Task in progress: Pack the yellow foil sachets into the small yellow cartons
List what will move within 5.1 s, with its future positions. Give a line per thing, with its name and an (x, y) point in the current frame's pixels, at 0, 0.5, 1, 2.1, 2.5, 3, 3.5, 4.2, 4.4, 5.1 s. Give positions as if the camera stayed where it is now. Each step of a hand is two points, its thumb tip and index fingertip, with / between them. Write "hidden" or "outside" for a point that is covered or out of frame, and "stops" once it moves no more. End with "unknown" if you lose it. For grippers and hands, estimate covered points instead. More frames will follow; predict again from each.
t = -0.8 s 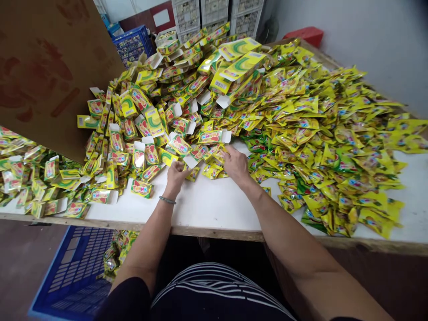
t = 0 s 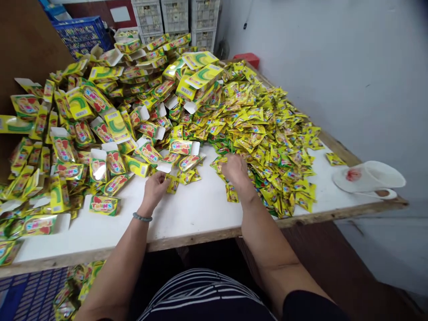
small yellow carton: (105, 205) (105, 205) (105, 205) (104, 212) (116, 208) (166, 193) (168, 195) (170, 194) (166, 189) (161, 192)
bunch of yellow foil sachets: (219, 165) (198, 176) (183, 181) (172, 189) (176, 183) (182, 172) (179, 175) hidden hidden hidden
left hand: (170, 180)/(167, 178) (177, 177)/(175, 177) (177, 180)/(174, 175) (102, 198)/(91, 196) (128, 205)/(107, 185) (172, 193)/(165, 189) (175, 194)/(171, 185) (177, 189)/(173, 181) (170, 181)/(159, 170) (165, 183)/(156, 176)
right hand: (222, 162)/(223, 161) (197, 172)/(197, 172) (183, 176)/(186, 174) (172, 191)/(172, 187) (177, 183)/(177, 181) (177, 171)/(176, 167) (175, 177)/(177, 172) (173, 178)/(171, 182) (174, 175)/(173, 170) (167, 183)/(168, 183)

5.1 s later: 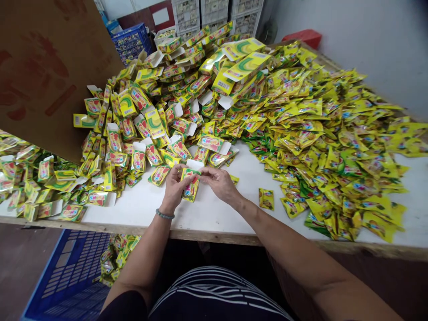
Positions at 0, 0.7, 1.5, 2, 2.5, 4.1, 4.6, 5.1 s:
bunch of yellow foil sachets: hidden hidden hidden (224, 182) (218, 175) (212, 175) (212, 173) (205, 181)
left hand: (195, 176)/(186, 168) (193, 173)/(190, 169) (188, 173)/(186, 169) (184, 173)/(184, 168) (134, 207)/(131, 210) (143, 174)/(144, 175) (197, 185)/(188, 179) (198, 185)/(195, 180)
right hand: (197, 176)/(196, 177) (199, 173)/(195, 172) (193, 181)/(189, 168) (199, 182)/(185, 166) (219, 171)/(223, 171) (206, 177)/(209, 171) (206, 175)/(207, 173) (201, 178)/(201, 176)

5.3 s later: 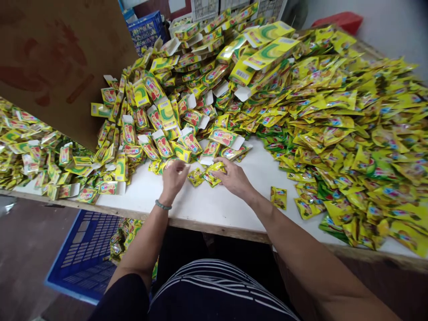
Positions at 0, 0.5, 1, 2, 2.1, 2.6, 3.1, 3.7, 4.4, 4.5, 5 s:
small yellow carton: (167, 165) (187, 178) (193, 180) (208, 184) (208, 182) (204, 183) (205, 178) (202, 180) (202, 183) (201, 183) (195, 181)
bunch of yellow foil sachets: (215, 173) (219, 163) (217, 162) (216, 166) (217, 167) (214, 169) hidden hidden hidden hidden hidden
left hand: (193, 167)/(188, 165) (187, 174)/(184, 168) unknown
right hand: (212, 172)/(212, 165) (213, 165)/(215, 162) (211, 163)/(216, 164) (215, 168)/(215, 165) (216, 165)/(215, 164) (214, 169)/(218, 166) (213, 164)/(213, 160) (208, 169)/(205, 165) (211, 173)/(206, 171) (211, 174)/(205, 172) (201, 177)/(194, 163)

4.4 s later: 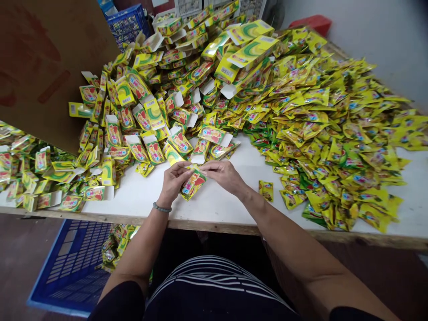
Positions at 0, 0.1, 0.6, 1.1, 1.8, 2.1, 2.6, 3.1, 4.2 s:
small yellow carton: (173, 155) (173, 155) (173, 155) (173, 155) (173, 155) (173, 155) (173, 155) (173, 155) (169, 167)
bunch of yellow and green foil sachets: hidden hidden hidden hidden (218, 165) (214, 172) (216, 176) (200, 173) (203, 165)
left hand: (193, 172)/(190, 165) (192, 171)/(189, 165) (187, 167)/(180, 160) unknown
right hand: (201, 173)/(196, 170) (201, 174)/(195, 171) (191, 177)/(184, 163) (257, 140)/(252, 138) (223, 161)/(224, 163) (214, 171)/(213, 167) (210, 179)/(212, 173) (198, 168)/(206, 166) (200, 163)/(200, 160)

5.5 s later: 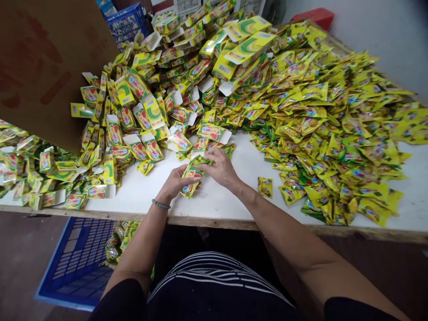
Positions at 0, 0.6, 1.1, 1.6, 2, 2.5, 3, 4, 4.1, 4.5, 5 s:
bunch of yellow foil sachets: hidden hidden hidden hidden hidden hidden (213, 158) (213, 165) (204, 169) (202, 169) (204, 163)
left hand: (199, 180)/(197, 172) (196, 171)/(187, 161) (194, 170)/(187, 163) (192, 169)/(183, 162) (188, 168)/(184, 163) (188, 167)/(181, 159) (143, 199)/(140, 195) (198, 169)/(189, 165) (200, 171)/(194, 167) (204, 169)/(201, 169) (196, 162)/(195, 165)
right hand: (195, 164)/(200, 163) (193, 164)/(193, 162) (192, 168)/(191, 166) (194, 167)/(191, 166) (197, 171)/(190, 168) (189, 175)/(182, 164) (220, 157)/(219, 151) (210, 164)/(214, 160) (207, 167)/(208, 161) (203, 171)/(205, 161) (204, 159)/(213, 160)

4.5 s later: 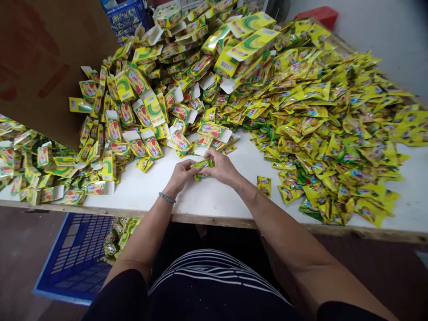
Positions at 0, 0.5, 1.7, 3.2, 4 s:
small yellow carton: (180, 142) (180, 142) (193, 160) (196, 172) (194, 172)
bunch of yellow foil sachets: (202, 167) (203, 161) (217, 148) (203, 158) hidden
left hand: (203, 167)/(201, 167) (196, 159)/(195, 163) (195, 161)/(189, 155) (201, 165)/(197, 158) (198, 162)/(194, 154)
right hand: (203, 169)/(205, 159) (204, 157)/(212, 159) (211, 143)/(213, 143) (203, 155)/(205, 159) (201, 159)/(197, 158)

